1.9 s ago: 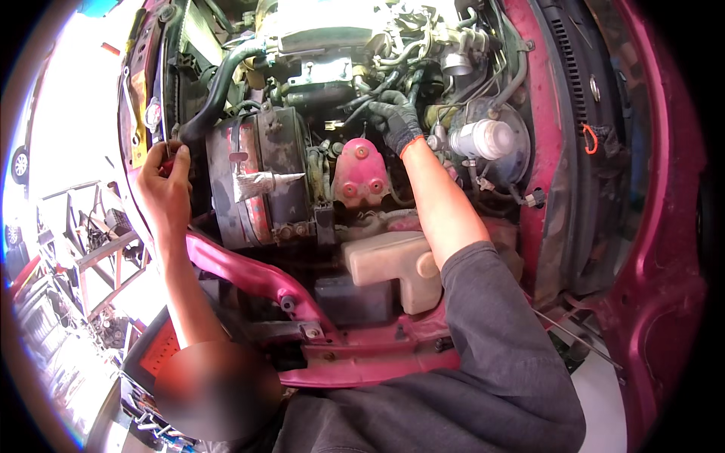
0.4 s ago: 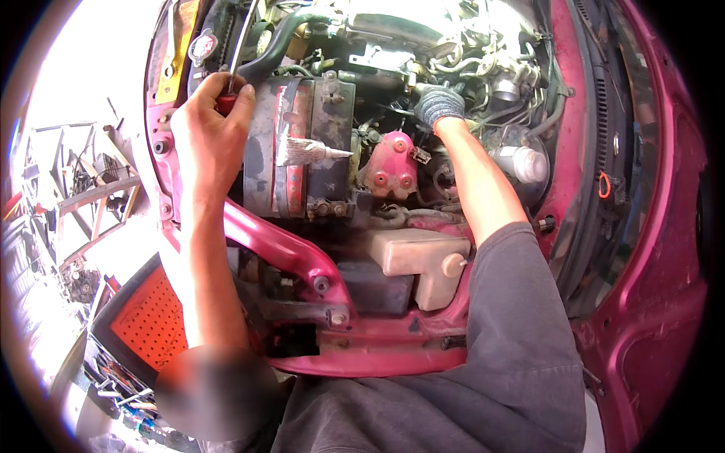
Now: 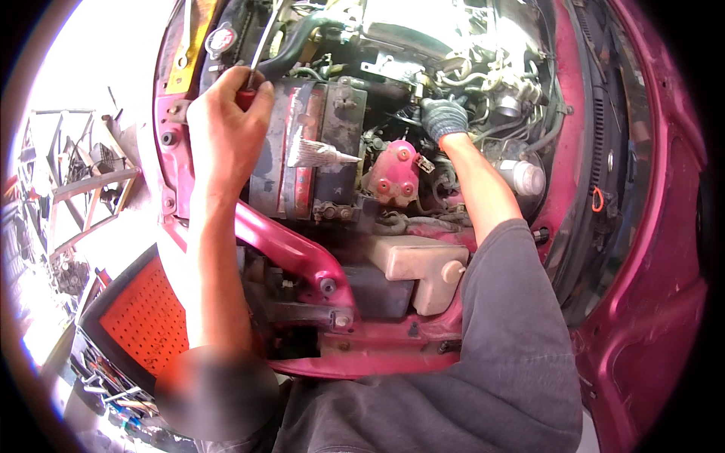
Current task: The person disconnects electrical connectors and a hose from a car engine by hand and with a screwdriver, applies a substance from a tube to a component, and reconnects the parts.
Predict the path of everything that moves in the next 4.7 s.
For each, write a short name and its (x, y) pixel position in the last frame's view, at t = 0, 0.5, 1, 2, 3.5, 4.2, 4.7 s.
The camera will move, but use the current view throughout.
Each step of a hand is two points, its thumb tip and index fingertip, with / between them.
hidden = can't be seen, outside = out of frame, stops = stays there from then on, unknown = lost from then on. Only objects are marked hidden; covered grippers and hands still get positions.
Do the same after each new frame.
long red-handled screwdriver: (252, 71) (259, 71) (256, 67) (254, 71) (248, 71) (226, 74) (223, 71)
left hand: (268, 84)/(257, 83) (271, 87)/(261, 88) (269, 87)/(260, 86) (267, 88)/(258, 87) (261, 89)/(254, 87) (240, 92)/(237, 94) (236, 91)/(232, 89)
right hand: (428, 110)/(428, 111) (425, 118)/(426, 115) (421, 115)/(420, 106) (447, 99)/(446, 101) (440, 88)/(438, 85) (443, 90)/(439, 92) (443, 98)/(437, 98)

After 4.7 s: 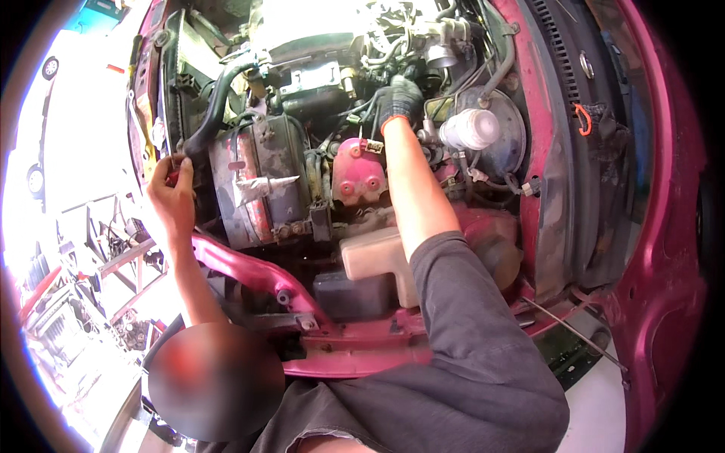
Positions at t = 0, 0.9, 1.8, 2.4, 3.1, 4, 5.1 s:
long red-handled screwdriver: (171, 152) (185, 145) (186, 146) (189, 145) stops
black wiring harness with connectors: (373, 108) (369, 116) (382, 116) (363, 108) (384, 112) (387, 114) (395, 113)
left hand: (185, 162)/(184, 160) (199, 155)/(197, 155) stops
right hand: (397, 79)/(391, 81) (371, 98)/(373, 103) (395, 88)/(395, 88) (390, 74)/(378, 77) (388, 94)/(385, 95) (399, 84)/(397, 91) (405, 95)/(415, 92)

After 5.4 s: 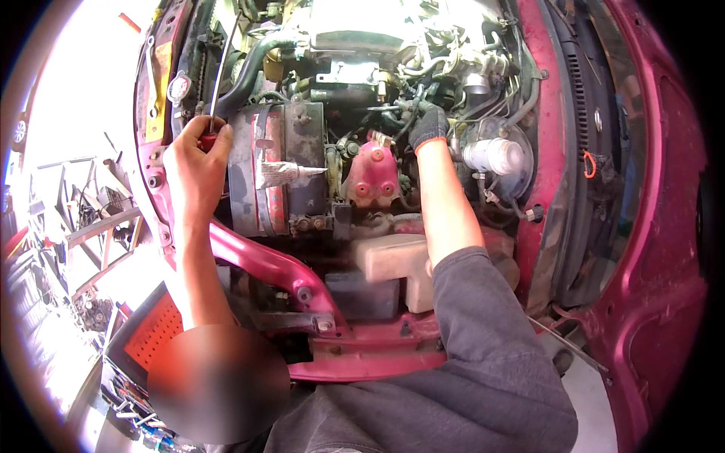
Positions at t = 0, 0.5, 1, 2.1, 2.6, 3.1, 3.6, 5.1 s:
black wiring harness with connectors: (408, 118) (396, 116) (398, 116) (402, 112) (393, 112) stops
right hand: (418, 97)/(412, 97) (402, 74)/(397, 75) (398, 71)/(395, 71) (421, 91)/(422, 95) (417, 84)/(417, 88) (411, 85)/(407, 87) (410, 91)/(409, 86) (410, 84)/(411, 88)

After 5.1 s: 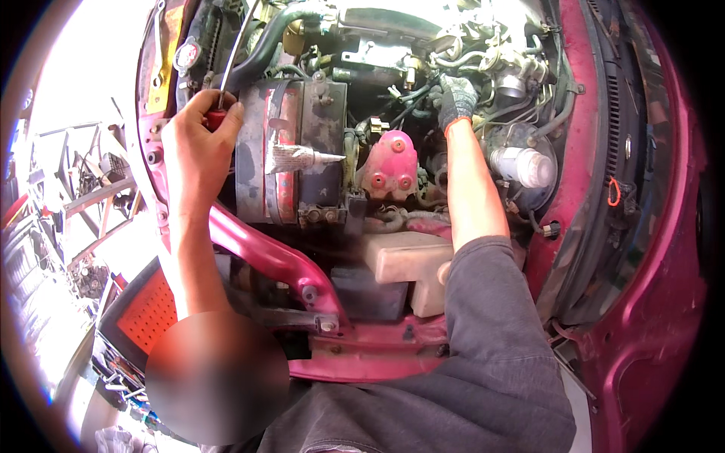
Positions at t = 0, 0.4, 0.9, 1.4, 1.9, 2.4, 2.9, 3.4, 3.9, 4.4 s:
left hand: (237, 107)/(229, 106) (237, 109)/(229, 107) (238, 108)/(230, 108) (234, 113)/(225, 114) (240, 106)/(231, 102) (241, 118)/(236, 116) (236, 119)/(231, 120) (242, 120)/(240, 119) stops
right hand: (441, 74)/(441, 78) (438, 65)/(437, 67) (435, 69)/(428, 58) (440, 62)/(433, 63) (415, 109)/(421, 101) (431, 134)/(432, 126) (444, 123)/(439, 128) (443, 116)/(440, 118) (446, 124)/(449, 127) (440, 108)/(440, 109)

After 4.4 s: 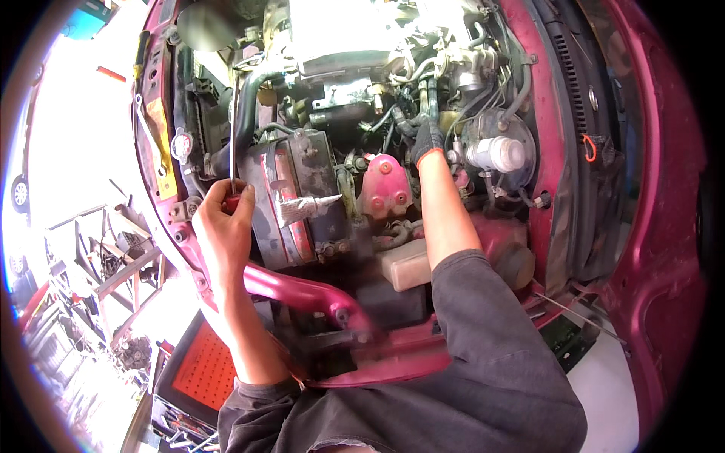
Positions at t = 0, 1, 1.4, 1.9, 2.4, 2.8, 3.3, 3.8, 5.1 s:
curved black rubber hose: (428, 122) (419, 109) (426, 108) stops
right hand: (415, 120)/(415, 121) (411, 115)/(426, 109) (406, 113)/(410, 112) (402, 125)/(406, 126) (403, 127)/(409, 130) (418, 108)/(420, 111) (430, 97)/(430, 101) (420, 88)/(421, 89) (425, 131)/(427, 127)

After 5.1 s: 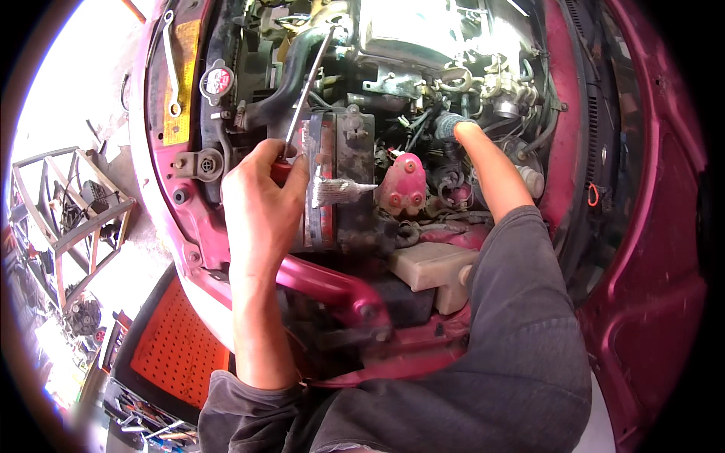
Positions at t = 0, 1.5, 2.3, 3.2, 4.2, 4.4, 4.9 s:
long red-handled screwdriver: (289, 138) (288, 130) (267, 154) hidden (328, 151) stops
curved black rubber hose: (468, 121) (468, 121) (468, 121) (468, 121) (474, 128) (461, 126) (442, 139)
left hand: (302, 160)/(289, 158) (303, 152)/(292, 151) (282, 175)/(263, 181) (393, 147)/(389, 131) (459, 164)/(460, 151) (402, 131)/(400, 127) (414, 112)/(401, 110)
right hand: (438, 137)/(439, 134) (439, 122)/(448, 120) (425, 130)/(423, 127) (423, 132)/(422, 130) (435, 141)/(430, 136) (432, 124)/(419, 121) (415, 124)/(416, 117)

